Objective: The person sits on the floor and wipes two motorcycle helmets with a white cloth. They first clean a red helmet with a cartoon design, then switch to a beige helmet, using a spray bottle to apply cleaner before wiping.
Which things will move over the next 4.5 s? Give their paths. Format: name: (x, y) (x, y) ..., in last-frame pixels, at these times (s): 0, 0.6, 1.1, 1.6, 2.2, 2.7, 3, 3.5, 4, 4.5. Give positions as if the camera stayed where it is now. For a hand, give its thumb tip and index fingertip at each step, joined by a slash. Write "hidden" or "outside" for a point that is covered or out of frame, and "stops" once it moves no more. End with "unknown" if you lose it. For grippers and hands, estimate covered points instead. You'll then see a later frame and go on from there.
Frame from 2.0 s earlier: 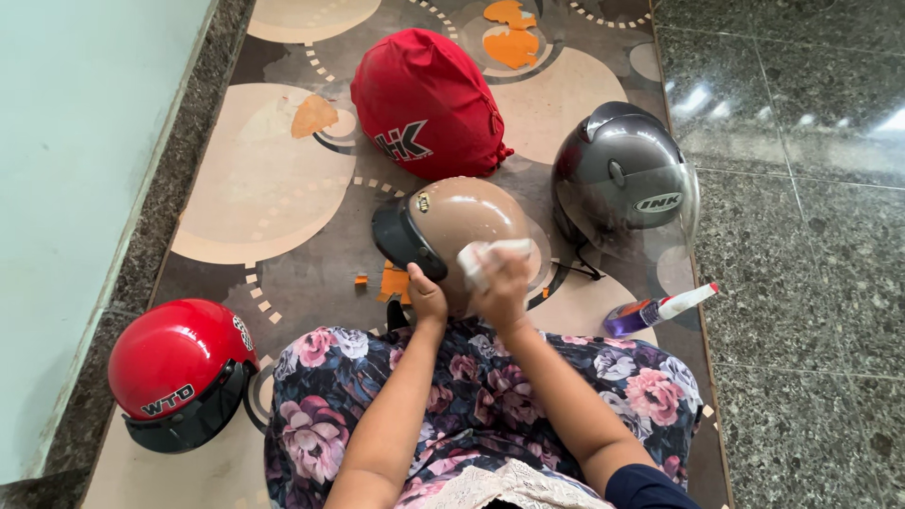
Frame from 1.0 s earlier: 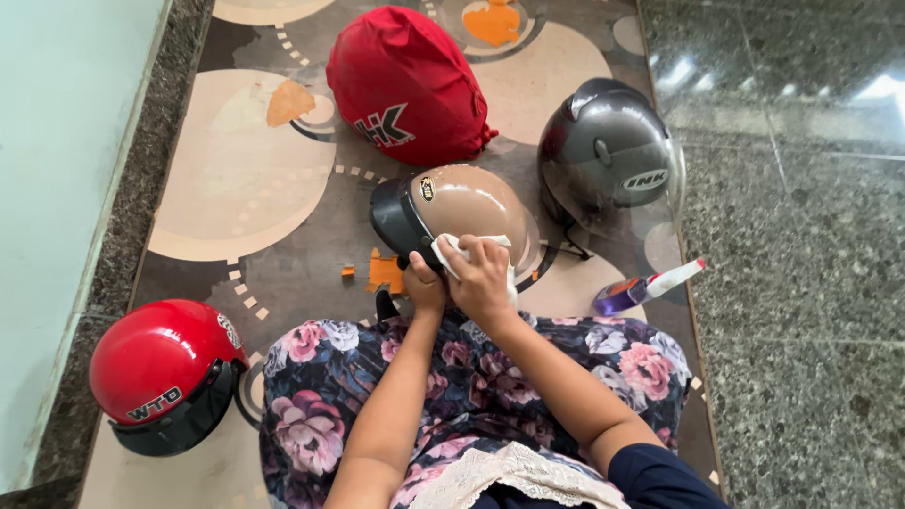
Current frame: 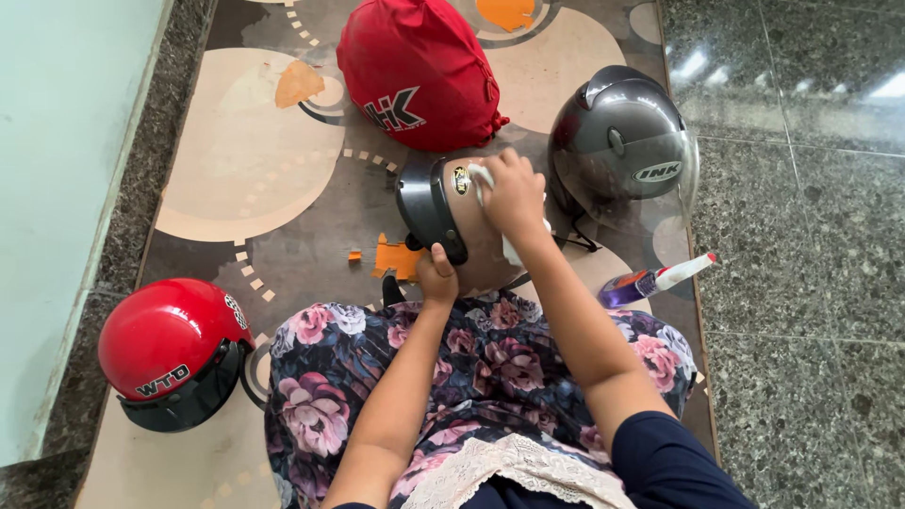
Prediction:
beige helmet with black visor: (471, 223) (485, 232) (487, 232) (487, 228) (501, 237) (507, 249) (514, 250) (520, 252) (519, 262) (510, 270)
white cloth: (488, 191) (485, 201) (480, 235) (478, 272) (490, 220) (491, 201) (498, 222) (495, 296) (537, 234) (531, 231)
left hand: (435, 246)/(447, 252) (444, 243)/(461, 233) (425, 238)/(461, 232) (419, 232)/(464, 247) (438, 241)/(465, 234) (450, 247)/(475, 248) (453, 250)/(480, 254) (448, 239)/(490, 240) (474, 251)/(484, 250) (471, 252)/(474, 257)
right hand: (478, 179)/(481, 166) (477, 198)/(478, 186) (461, 240)/(452, 221) (457, 279)/(445, 257) (473, 227)/(457, 207) (472, 203)/(455, 187) (480, 227)/(467, 201) (467, 305)/(455, 278) (527, 226)/(528, 207) (519, 224)/(516, 209)

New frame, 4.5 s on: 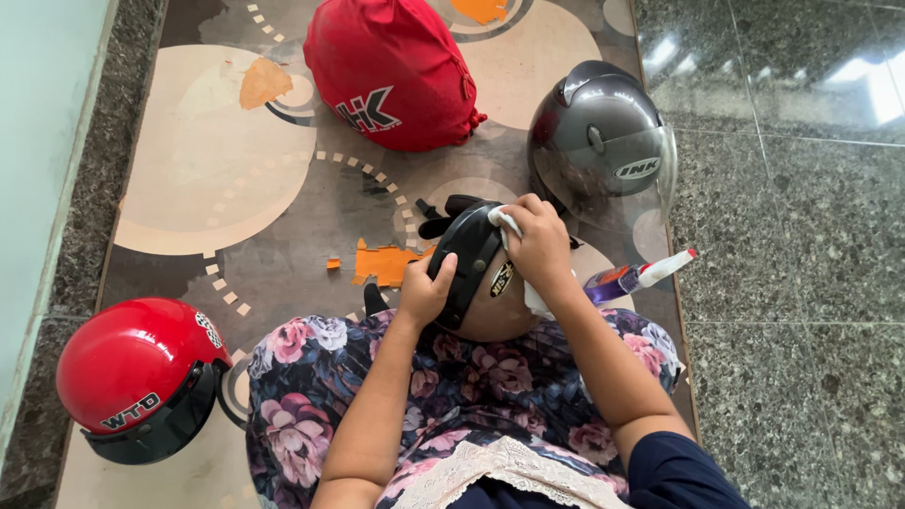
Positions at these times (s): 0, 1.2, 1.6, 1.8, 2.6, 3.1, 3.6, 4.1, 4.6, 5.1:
white cloth: (513, 233) (499, 222) (474, 243) (482, 225) (481, 229) (470, 252) (463, 335) (505, 226) (492, 237) (505, 232)
left hand: (453, 256)/(456, 259) (453, 257)/(454, 268) (454, 255)/(454, 268) (462, 258)/(460, 268) (466, 258)/(463, 268) (452, 269)/(460, 279) (419, 247)/(468, 251) (436, 241)/(433, 231) (433, 243)/(423, 257) (431, 248)/(421, 259)
right hand: (501, 226)/(498, 211) (492, 204)/(489, 197) (466, 249)/(461, 230) (479, 229)/(474, 209) (465, 224)/(464, 215) (463, 262)/(453, 250) (449, 341)/(431, 324) (494, 227)/(489, 209) (484, 241)/(479, 225) (484, 228)/(485, 220)

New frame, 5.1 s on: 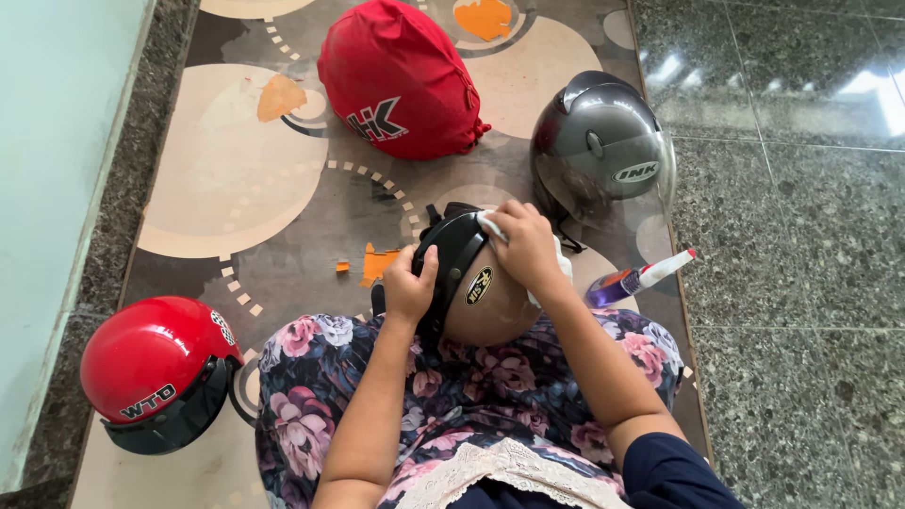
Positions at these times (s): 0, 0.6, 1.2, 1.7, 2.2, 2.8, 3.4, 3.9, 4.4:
white cloth: (503, 230) (505, 226) (498, 218) (487, 261) (490, 247) (508, 269) (484, 288) (491, 267) (495, 274)
right hand: (483, 228)/(484, 220) (481, 215)/(476, 207) (482, 211)/(482, 205) (477, 264)/(478, 247) (486, 248)/(479, 234) (501, 261)/(502, 248) (471, 285)/(469, 271) (481, 264)/(480, 251) (484, 273)/(480, 258)

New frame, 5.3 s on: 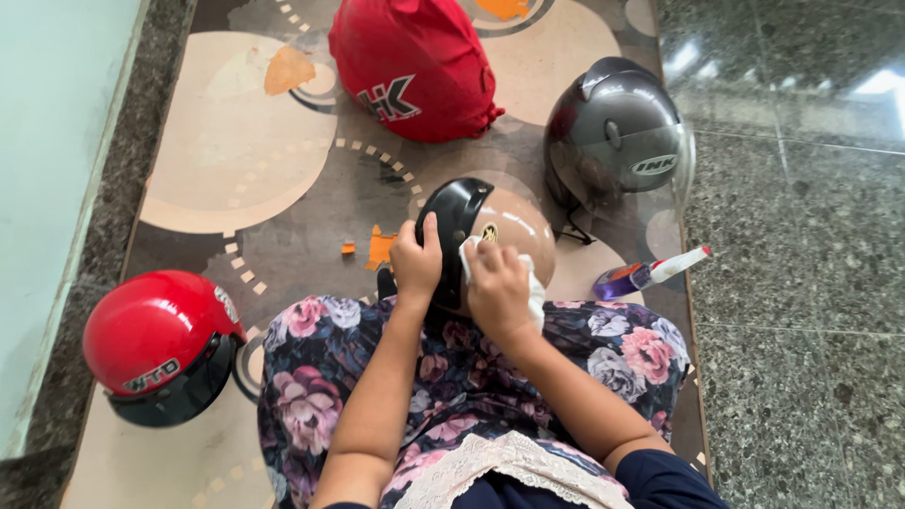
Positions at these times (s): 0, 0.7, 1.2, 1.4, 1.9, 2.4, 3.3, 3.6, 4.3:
beige helmet with black visor: (485, 247) (497, 242) (493, 237) (489, 232) (485, 231) (470, 224) (486, 209) stops
white cloth: (498, 271) (502, 231) (486, 303) (490, 270) (481, 209) (479, 295) (476, 250) (480, 267) (474, 268)
left hand: (432, 214)/(425, 237) (436, 217)/(453, 213) (424, 213)/(441, 208) (422, 209)/(439, 200) (414, 209)/(434, 199) (387, 194)/(409, 187) (429, 209)/(464, 209) (424, 207)/(459, 204) (433, 208)/(467, 204)
right hand: (476, 272)/(467, 246) (475, 233)/(469, 210) (467, 306)/(458, 279) (472, 273)/(462, 251) (445, 196)/(437, 186) (464, 301)/(448, 281) (470, 251)/(458, 238) (470, 266)/(461, 253) (469, 274)/(455, 257)

